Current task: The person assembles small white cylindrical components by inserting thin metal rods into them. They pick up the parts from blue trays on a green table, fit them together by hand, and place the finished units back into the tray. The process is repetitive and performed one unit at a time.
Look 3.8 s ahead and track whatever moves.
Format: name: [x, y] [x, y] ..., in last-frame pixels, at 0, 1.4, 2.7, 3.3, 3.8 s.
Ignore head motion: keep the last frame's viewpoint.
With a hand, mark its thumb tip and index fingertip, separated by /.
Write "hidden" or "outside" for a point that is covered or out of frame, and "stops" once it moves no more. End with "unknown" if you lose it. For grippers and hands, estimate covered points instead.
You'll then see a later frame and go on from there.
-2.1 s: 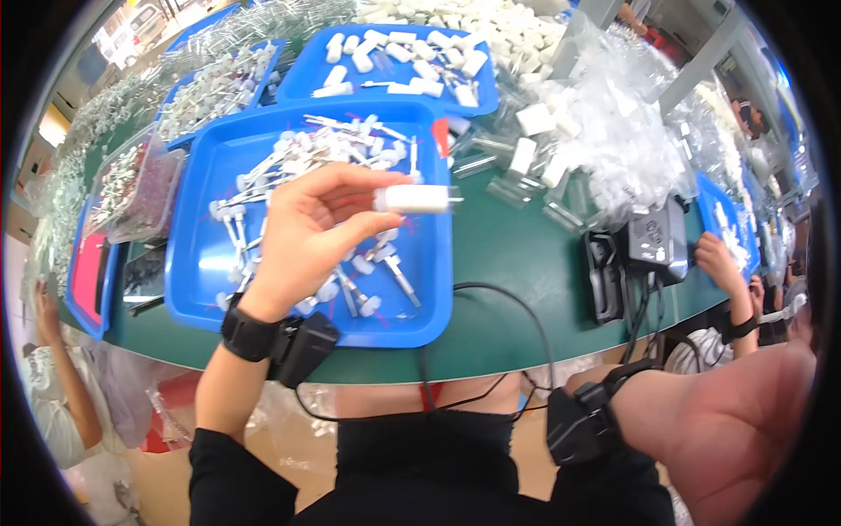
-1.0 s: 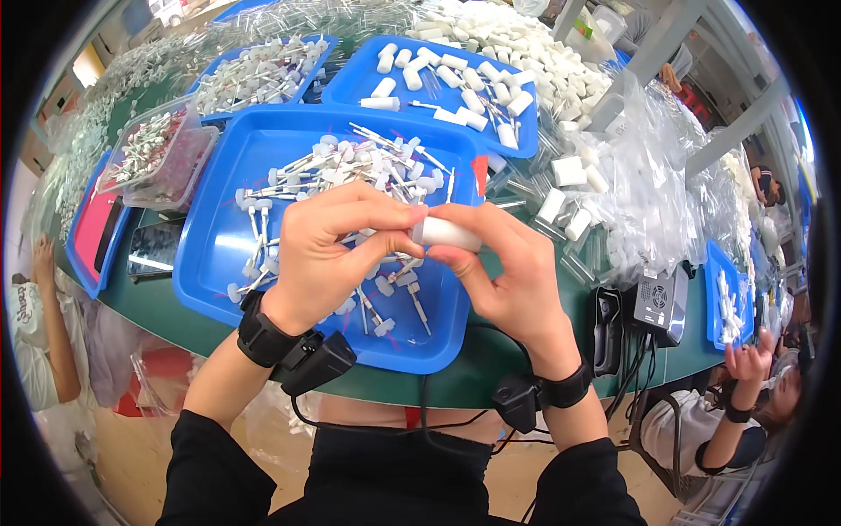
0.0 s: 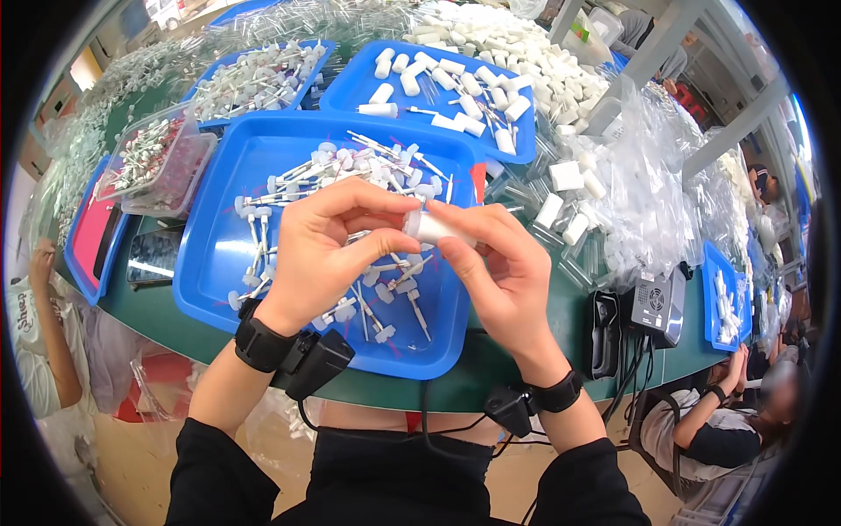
white cylinder assembly with grey cap: [438, 230] [448, 238] [488, 246] [482, 246] [428, 253]
left hand: [404, 241]/[409, 207] [402, 243]/[415, 224] [413, 235]/[416, 194] [409, 233]/[414, 198] [428, 255]/[440, 220]
right hand: [439, 253]/[440, 206] [438, 255]/[439, 222] [510, 200]/[487, 272] [501, 195]/[482, 272] [510, 202]/[411, 258]

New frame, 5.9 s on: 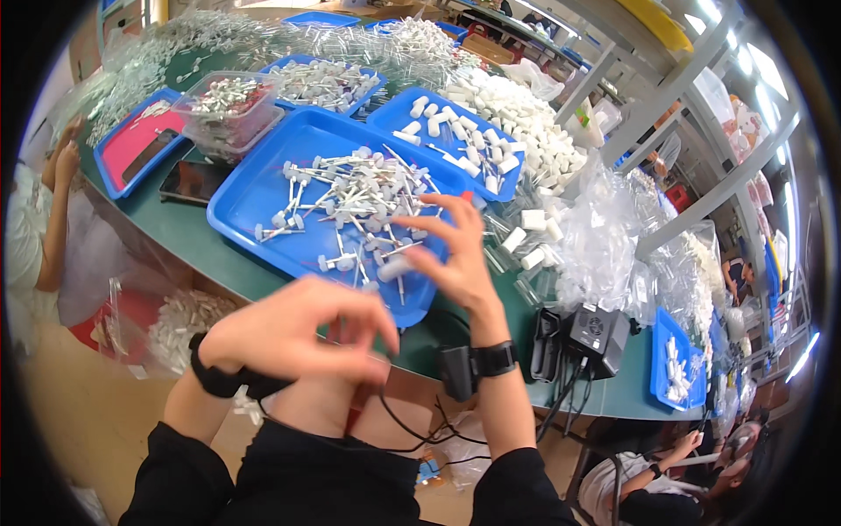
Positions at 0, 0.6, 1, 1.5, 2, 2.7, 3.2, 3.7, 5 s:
white cylinder assembly with grey cap: [396, 267] [393, 288] stops
thin rod with grey cap: hidden hidden [443, 166] [441, 189] [445, 204] [446, 196] [435, 198] [432, 191] [422, 174]
white cylinder sleeve: [514, 239] [514, 239] [511, 239] [530, 208] [486, 210] [473, 209] [465, 210] [447, 206] [443, 182]
clear tube: hidden [491, 257] [491, 257] [491, 257] [491, 257] hidden hidden hidden [479, 269]
left hand: [369, 371]/[380, 348] [391, 215]/[402, 206] [427, 168]/[436, 157] [418, 185]/[424, 165] [426, 221]/[427, 196] [425, 203]/[428, 188] [417, 202]/[425, 182] [422, 199]/[431, 178] [420, 181]/[431, 169]
right hand: [407, 252]/[410, 226] [521, 226]/[529, 217] [499, 234]/[512, 215] [535, 206]/[561, 190] [508, 204]/[517, 210] [493, 202]/[485, 196] [459, 220]/[468, 204] [442, 226]/[450, 201] [476, 268]/[489, 262]

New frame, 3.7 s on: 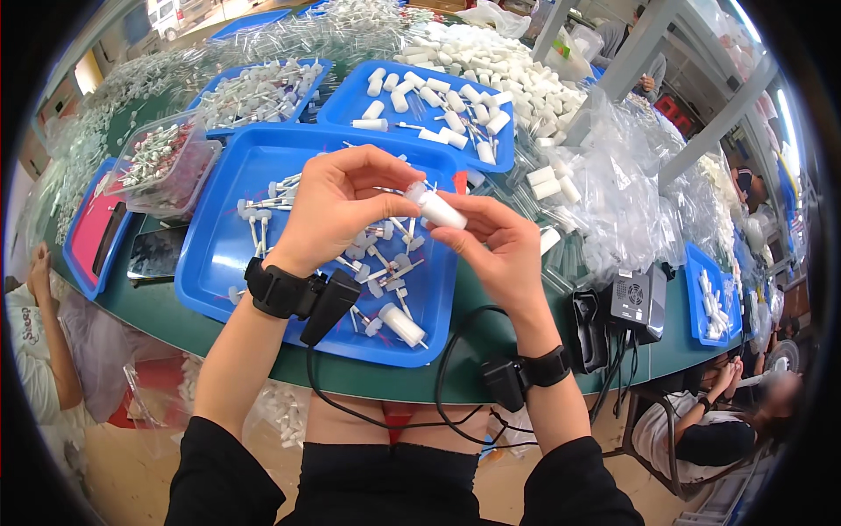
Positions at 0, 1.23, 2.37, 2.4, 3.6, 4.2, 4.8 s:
thin rod with grey cap: [418, 193] [401, 173] [403, 176] [403, 175] [422, 198] stops
white cylinder sleeve: [442, 210] [428, 180] [429, 187] [429, 187] [448, 204] [449, 211] [457, 208]
clear tube: hidden [496, 265] [470, 211] [470, 211] [456, 206] [459, 213] [467, 209]
left hand: [408, 208]/[412, 177] [400, 183]/[410, 163] [408, 183]/[414, 164] [408, 182]/[414, 165] [409, 211]/[418, 186] [408, 214]/[419, 192] [417, 213]/[427, 180]
right hand: [442, 232]/[443, 198] [491, 260]/[504, 248] [444, 222]/[455, 197] [444, 222]/[455, 196] [466, 215]/[459, 186] [452, 229]/[453, 206] [454, 228]/[457, 193]

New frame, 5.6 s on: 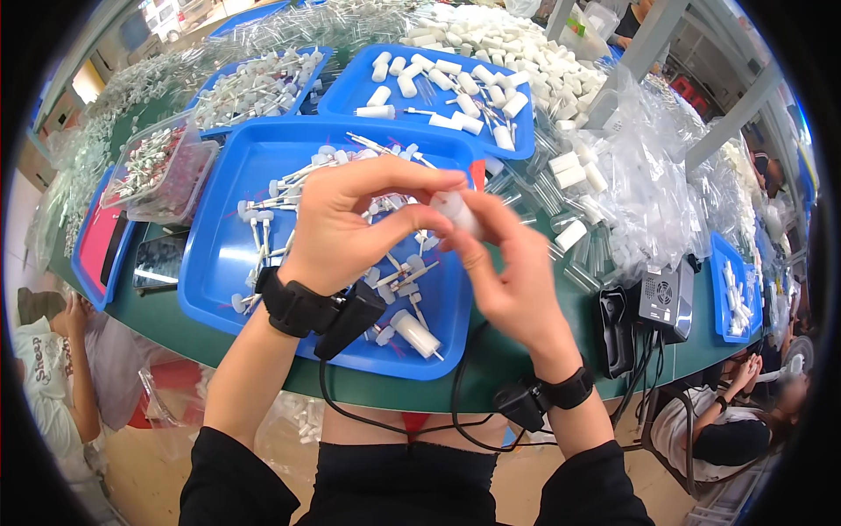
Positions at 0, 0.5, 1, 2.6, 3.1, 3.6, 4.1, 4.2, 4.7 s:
white cylinder assembly with grey cap: [415, 333] [415, 333] [415, 333] [415, 333] [415, 333] [415, 333] [415, 333] [412, 327] [411, 378]
thin rod with grey cap: [447, 205] [503, 212] [515, 226] [528, 208] [510, 359] hidden hidden hidden hidden
white cylinder sleeve: [460, 216] [499, 234] [509, 242] [523, 222] [494, 362] hidden hidden hidden hidden
clear tube: [465, 221] [496, 241] [507, 247] [522, 227] [490, 364] hidden hidden hidden hidden
left hand: [429, 223]/[448, 180] [428, 180]/[438, 131] [409, 164]/[438, 150] unknown
right hand: [451, 239]/[452, 206] [515, 195]/[503, 255] [515, 197]/[520, 265] [556, 169]/[523, 241] [565, 332]/[478, 377] [297, 488]/[301, 466] [434, 370]/[443, 362] [431, 339]/[448, 322] [419, 406]/[424, 368]

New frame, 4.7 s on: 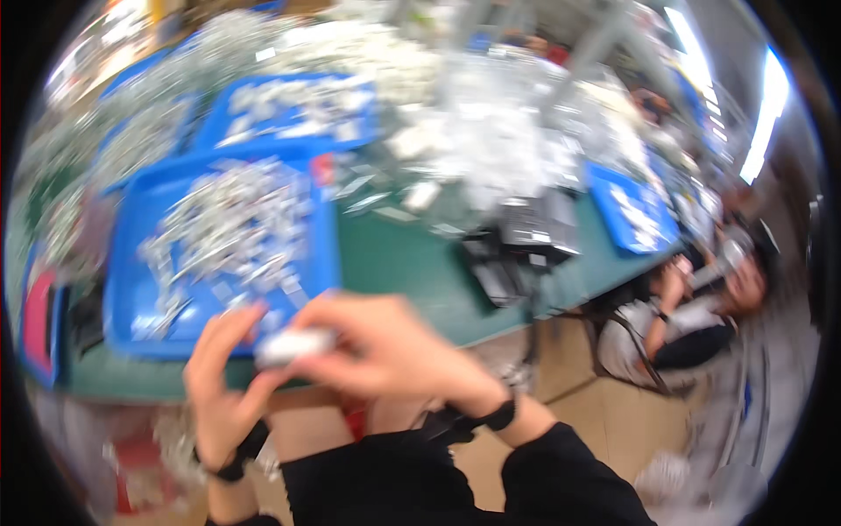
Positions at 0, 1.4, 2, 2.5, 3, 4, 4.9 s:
left hand: [278, 371]/[253, 324] [255, 438]/[256, 443] [295, 469]/[306, 447] [332, 511]/[290, 412] outside unknown
right hand: [303, 364]/[299, 331] [316, 348]/[321, 336] [284, 235]/[282, 219] [285, 228]/[282, 222] [289, 223]/[285, 222] [289, 224]/[287, 220] [283, 236]/[281, 225]

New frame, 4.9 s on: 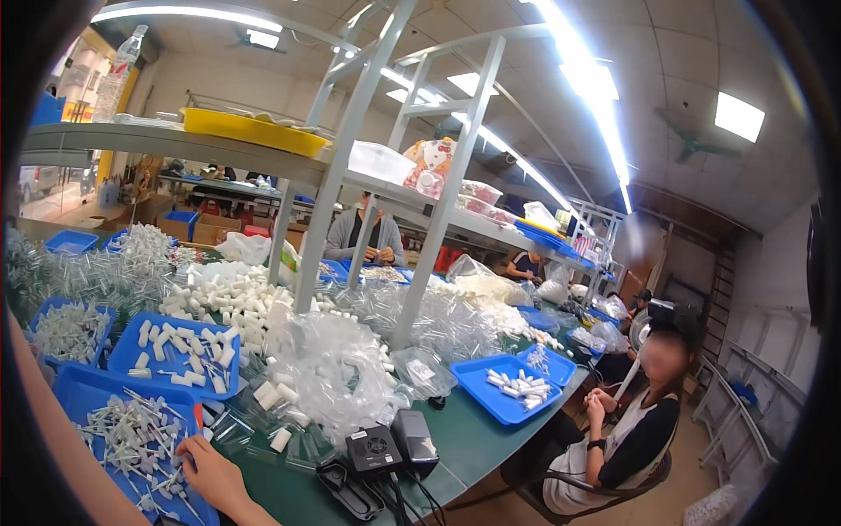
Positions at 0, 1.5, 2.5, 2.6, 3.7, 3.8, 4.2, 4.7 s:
thin rod with grey cap: hidden hidden [171, 470] [172, 468] [157, 513] [142, 518] [156, 516] [158, 523]
left hand: [306, 428]/[277, 377] outside [172, 482]/[150, 443] [176, 480]/[154, 440] [165, 522]/[148, 499] [148, 525]/[133, 502] [162, 525]/[150, 503] outside/[152, 508]
right hand: [184, 457]/[182, 449] [189, 451]/[184, 441] [181, 459]/[174, 450] [181, 461]/[173, 452] [499, 446]/[508, 422] [500, 467]/[512, 438] [674, 513]/[704, 466] outside/[591, 482]

